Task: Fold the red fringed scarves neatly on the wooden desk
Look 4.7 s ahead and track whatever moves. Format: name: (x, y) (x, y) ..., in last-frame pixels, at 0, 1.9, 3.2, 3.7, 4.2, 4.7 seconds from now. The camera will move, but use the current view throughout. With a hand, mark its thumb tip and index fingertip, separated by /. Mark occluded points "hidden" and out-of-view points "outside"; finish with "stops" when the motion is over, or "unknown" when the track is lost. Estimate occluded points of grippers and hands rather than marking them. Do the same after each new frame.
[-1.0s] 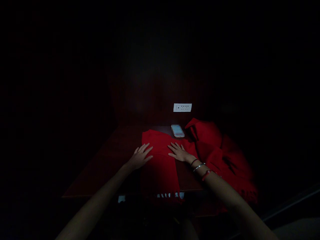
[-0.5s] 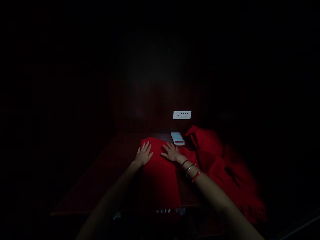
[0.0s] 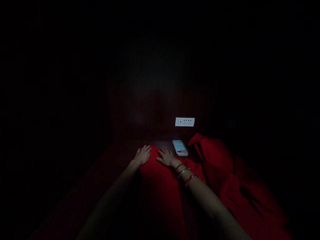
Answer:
red fringed scarf: (160, 177) (157, 172) (160, 172) (157, 171) (154, 170) (149, 174)
left hand: (150, 153)/(152, 149) (144, 159)/(145, 161) (143, 154)/(143, 151) (138, 155)/(137, 156) (135, 157)/(135, 156) (122, 162)/(123, 164)
right hand: (156, 159)/(158, 152) (153, 136)/(155, 130) (163, 142)/(162, 137) (155, 141)/(153, 138) (150, 141)/(146, 136) (143, 144)/(140, 139)

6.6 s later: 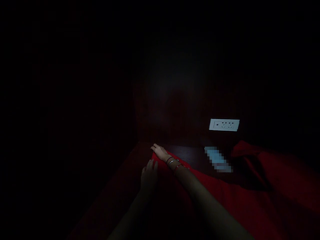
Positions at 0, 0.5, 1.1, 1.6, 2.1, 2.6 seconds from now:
red fringed scarf: (175, 190) (179, 191) (180, 193) (180, 194) (179, 195) (190, 199)
left hand: (154, 172)/(156, 164) (161, 179)/(157, 168) (162, 180)/(156, 169) (162, 180)/(156, 168) (165, 182)/(160, 169) (177, 188)/(175, 174)
right hand: (154, 151)/(151, 151) (167, 164)/(164, 156) (181, 168)/(179, 167) (184, 164)/(182, 161) (184, 178)/(181, 166) (222, 210)/(216, 191)

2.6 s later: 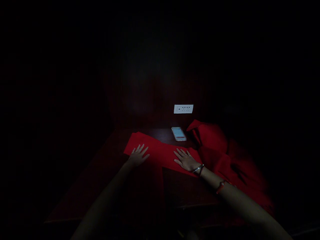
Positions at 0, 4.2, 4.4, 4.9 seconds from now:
red fringed scarf: (158, 160) (160, 154) stops
left hand: (149, 155)/(148, 147) (153, 124)/(145, 111) (158, 121)/(151, 104) (158, 126)/(155, 106)
right hand: (175, 160)/(174, 152) (169, 129)/(167, 136) (171, 128)/(162, 137) (169, 128)/(163, 129)

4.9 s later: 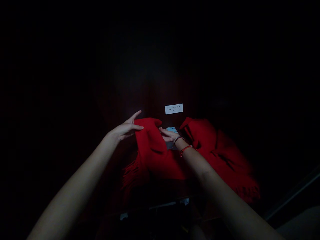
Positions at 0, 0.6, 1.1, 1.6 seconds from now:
red fringed scarf: (153, 152) (152, 146) (160, 138) (186, 151)
left hand: (144, 129)/(141, 111) (140, 130)/(135, 114) (148, 136)/(150, 125) (168, 156)/(168, 158)
right hand: (159, 129)/(154, 131) (160, 118)/(160, 105) (167, 91)/(165, 78) (198, 103)/(192, 86)

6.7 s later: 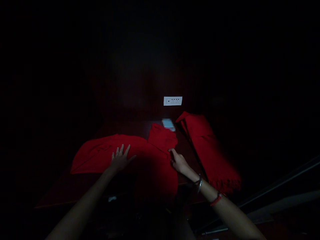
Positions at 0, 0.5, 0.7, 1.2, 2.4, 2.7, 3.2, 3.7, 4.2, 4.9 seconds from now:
red fringed scarf: (149, 157) (160, 151) (162, 151) (163, 152) (163, 149) (162, 150) (160, 150) (157, 150) (154, 147) (156, 146)
left hand: (134, 156)/(129, 145) (134, 149)/(136, 144) (141, 154)/(141, 144) (157, 141)/(157, 135) (155, 133)/(152, 130) (152, 139)/(154, 133) (149, 142)/(152, 139) (149, 144)/(151, 142) (143, 133)/(142, 132) (148, 130)/(147, 128)
right hand: (173, 160)/(170, 150) (184, 160)/(179, 149) (185, 159)/(178, 148) (182, 142)/(181, 140) (168, 148)/(167, 141) (168, 148)/(168, 141) (164, 150)/(163, 140) (165, 146)/(162, 144) (162, 153)/(158, 150) (164, 132)/(162, 132)

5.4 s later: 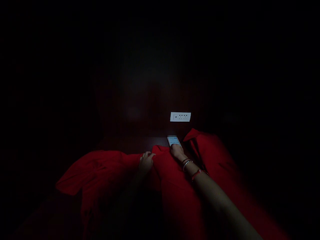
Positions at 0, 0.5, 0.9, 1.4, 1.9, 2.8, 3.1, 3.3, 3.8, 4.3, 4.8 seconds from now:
red fringed scarf: (161, 168) (161, 168) (159, 171) (158, 177) (150, 176) (154, 186) (160, 186) (165, 188) (184, 168) (182, 182) (185, 187)
left hand: (150, 160)/(155, 155) (157, 159)/(155, 153) (152, 157)/(152, 151) (146, 175)/(145, 164) (119, 172)/(115, 163) (129, 165)/(134, 153) (111, 177)/(117, 174) (135, 145)/(142, 141) (138, 163)/(134, 150) (137, 174)/(143, 165) (143, 192)/(151, 181)
right hand: (171, 148)/(171, 149) (166, 143)/(167, 144) (161, 165)/(163, 154) (166, 176)/(167, 164) (162, 176)/(163, 163) (140, 175)/(138, 166) (150, 182)/(148, 170) (143, 171)/(146, 143) (242, 150)/(253, 139) (194, 172)/(191, 171) (223, 182)/(218, 186)

